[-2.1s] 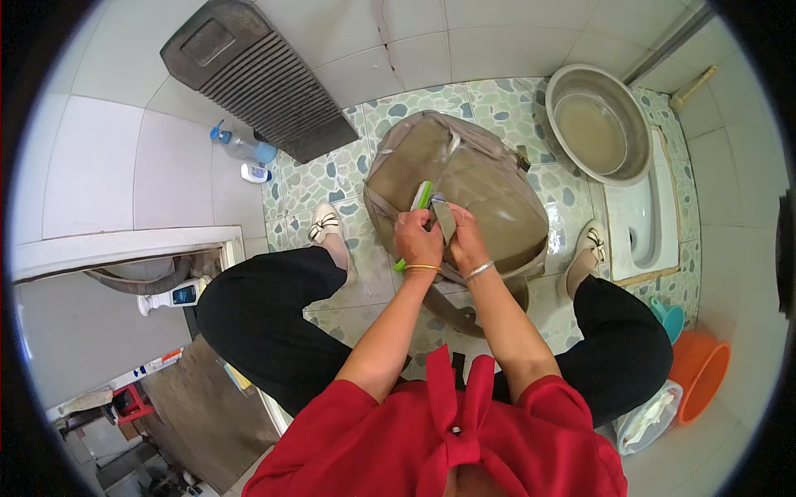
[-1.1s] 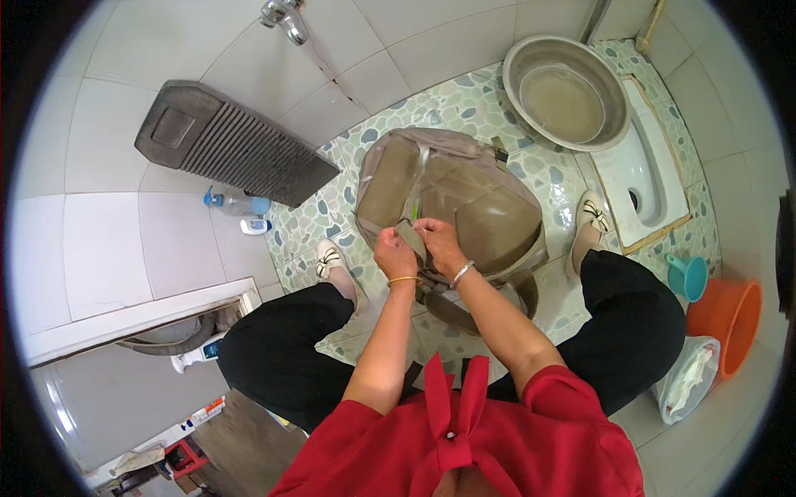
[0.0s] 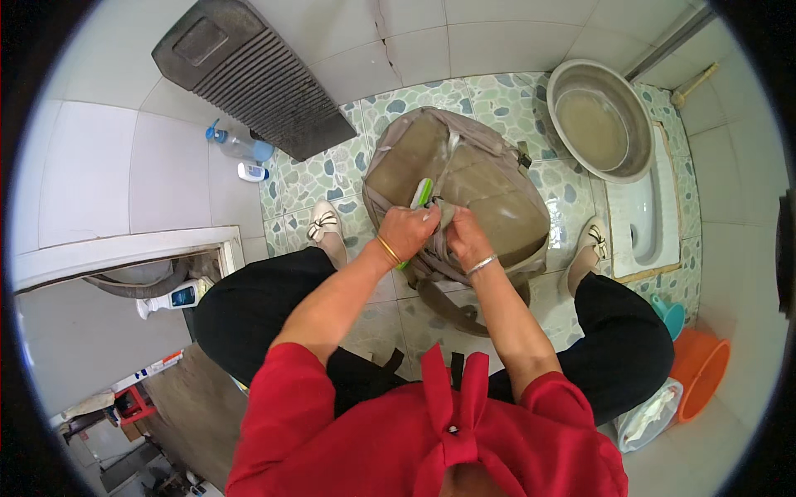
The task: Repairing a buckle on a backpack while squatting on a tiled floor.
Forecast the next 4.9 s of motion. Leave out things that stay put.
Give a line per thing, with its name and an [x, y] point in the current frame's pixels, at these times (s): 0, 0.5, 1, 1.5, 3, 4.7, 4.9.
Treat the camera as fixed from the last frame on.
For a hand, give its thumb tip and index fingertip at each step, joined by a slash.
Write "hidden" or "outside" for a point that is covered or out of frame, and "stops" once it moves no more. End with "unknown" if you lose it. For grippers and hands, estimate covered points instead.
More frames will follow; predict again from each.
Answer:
khaki backpack with shoulder straps: [455, 199] [456, 196] [457, 197] [459, 202] [443, 179] stops
left hand: [428, 219]/[433, 209] [433, 231]/[435, 226] [434, 238]/[432, 239] [453, 195]/[467, 177] [464, 160]/[460, 164] stops
right hand: [442, 204]/[436, 203] [447, 208]/[445, 211] [446, 214]/[447, 222] [468, 210]/[467, 199] [473, 160]/[470, 145] [479, 174]/[473, 175] [474, 166]/[469, 175]

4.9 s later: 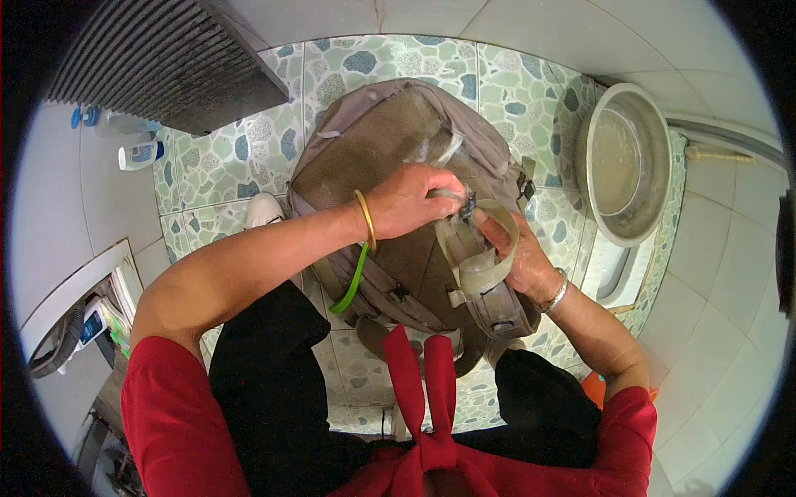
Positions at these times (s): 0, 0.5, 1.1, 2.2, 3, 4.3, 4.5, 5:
left hand: [457, 205]/[459, 199] [464, 209]/[461, 206] [465, 224]/[463, 223] [456, 200]/[449, 201] [453, 209]/[455, 198] [452, 185]/[448, 185] [455, 190]/[449, 191] [462, 197]/[455, 195]
right hand: [479, 216]/[464, 220] [501, 227]/[473, 207] [481, 238]/[470, 222] [468, 238]/[473, 212] [489, 205]/[476, 203] [472, 214]/[477, 203] [472, 212]/[476, 207] [479, 202]/[473, 206]

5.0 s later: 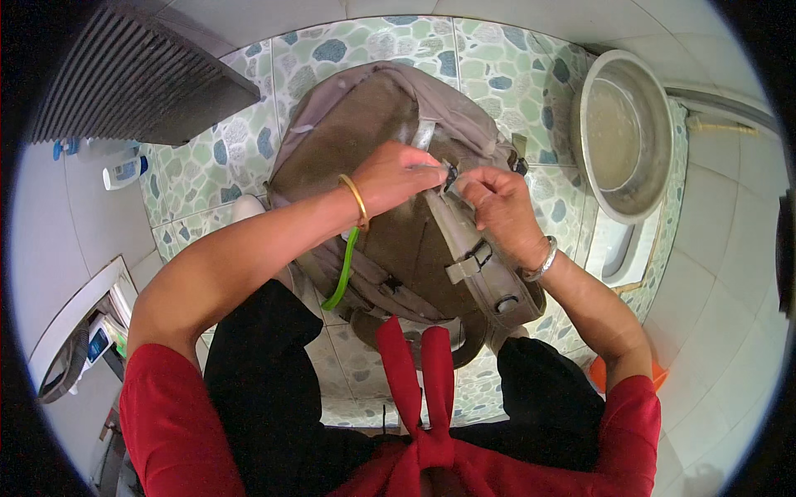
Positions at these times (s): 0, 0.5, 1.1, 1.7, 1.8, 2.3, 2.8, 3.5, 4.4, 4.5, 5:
khaki backpack with shoulder straps: [403, 205] [409, 206] [432, 206] [438, 206] [438, 207] [439, 207] [425, 208] stops
left hand: [443, 182]/[438, 179] [440, 184]/[436, 185] [432, 195]/[436, 195] [434, 194]/[438, 192] [438, 191]/[439, 194] [425, 184]/[428, 183] [419, 193]/[415, 190] [408, 175]/[411, 173] [420, 172]/[420, 172] [423, 187]/[419, 182] [421, 196]/[412, 176]
right hand: [463, 185]/[457, 190] [465, 188]/[461, 193] [462, 196]/[456, 202] [460, 193]/[463, 202] [459, 194]/[462, 203] [452, 202]/[459, 206] [435, 205]/[448, 210] [436, 187]/[449, 188] [443, 187]/[447, 187] stops

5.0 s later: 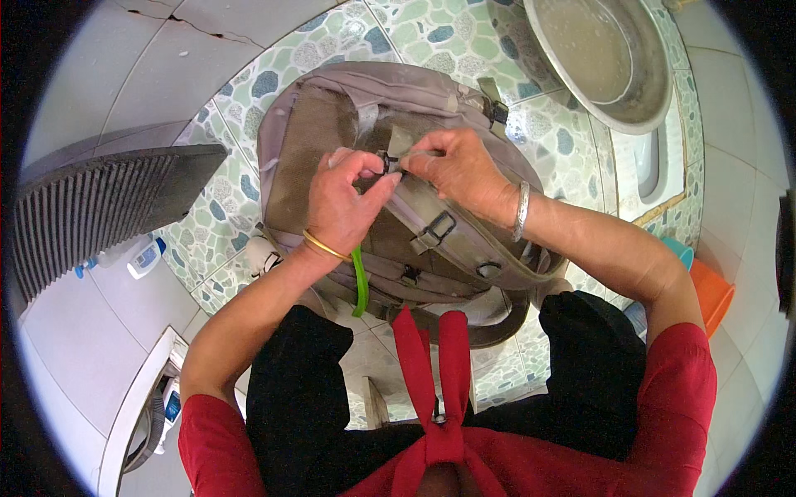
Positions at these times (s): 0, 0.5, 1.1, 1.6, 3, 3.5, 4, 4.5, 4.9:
left hand: [393, 185]/[376, 169] [392, 174]/[381, 166] [390, 175]/[383, 168] [383, 173]/[380, 163] [383, 160]/[375, 150] [384, 152]/[373, 143] [374, 171]/[366, 166] [375, 169]/[367, 163] [392, 173]/[383, 157]
right hand: [409, 164]/[416, 168] [405, 160]/[410, 164] [408, 173]/[412, 178] [406, 158]/[408, 157] [404, 139]/[414, 141] [419, 107]/[421, 114] [443, 120]/[437, 128] [452, 164]/[459, 166] [442, 140]/[439, 118]

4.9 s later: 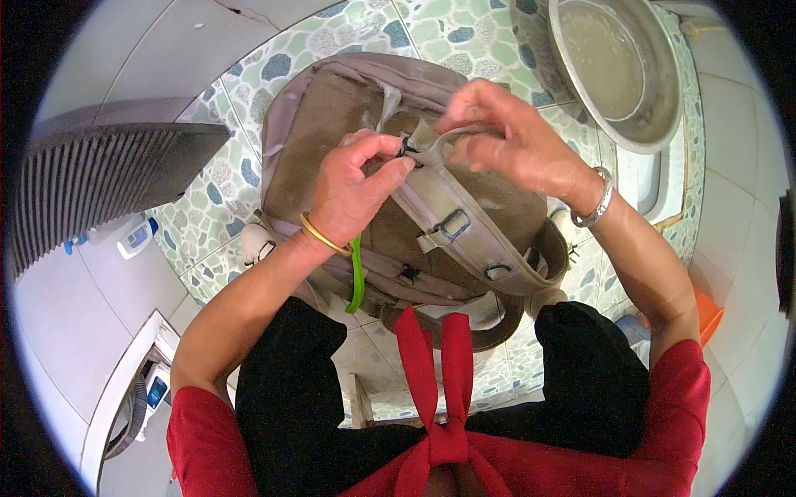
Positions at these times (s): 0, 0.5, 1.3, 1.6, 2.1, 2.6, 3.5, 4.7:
left hand: [405, 170]/[397, 152] [402, 161]/[397, 147] [404, 158]/[399, 146] [401, 163]/[391, 146] [402, 163]/[406, 169] [380, 96]/[396, 105] [367, 99]/[377, 85] [386, 150]/[387, 132]
right hand: [462, 141]/[460, 119] [446, 141]/[445, 132] [428, 160]/[430, 161] [416, 166]/[426, 173] [441, 190]/[435, 179] [423, 211]/[407, 189] [399, 158]/[400, 133] [421, 163]/[418, 135]

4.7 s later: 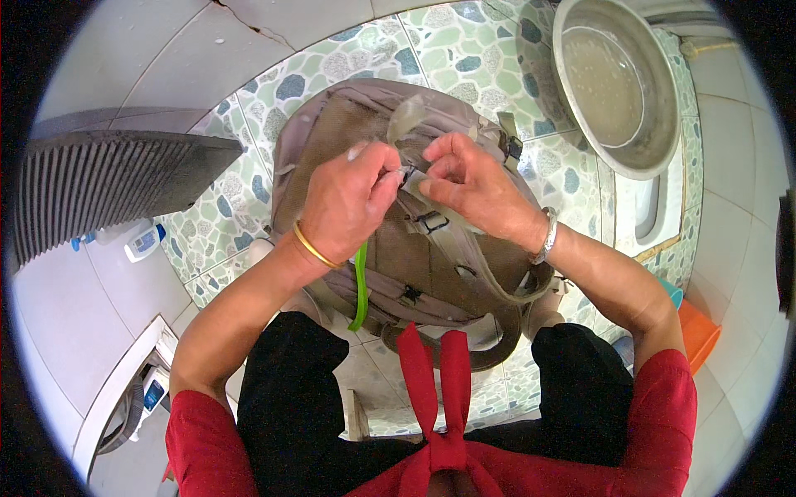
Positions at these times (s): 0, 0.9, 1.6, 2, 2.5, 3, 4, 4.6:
left hand: [394, 177]/[395, 160] [400, 178]/[402, 174] [406, 181]/[406, 180] [406, 177]/[403, 180] [399, 187]/[398, 189] [405, 187]/[404, 187] [394, 195]/[397, 192] [400, 200]/[399, 194]
right hand: [426, 190]/[424, 163] [421, 186]/[417, 160] [421, 195]/[422, 185] [414, 194]/[407, 172] [417, 199]/[420, 186] [420, 213]/[433, 207] [421, 214]/[425, 214] [409, 213]/[417, 217]

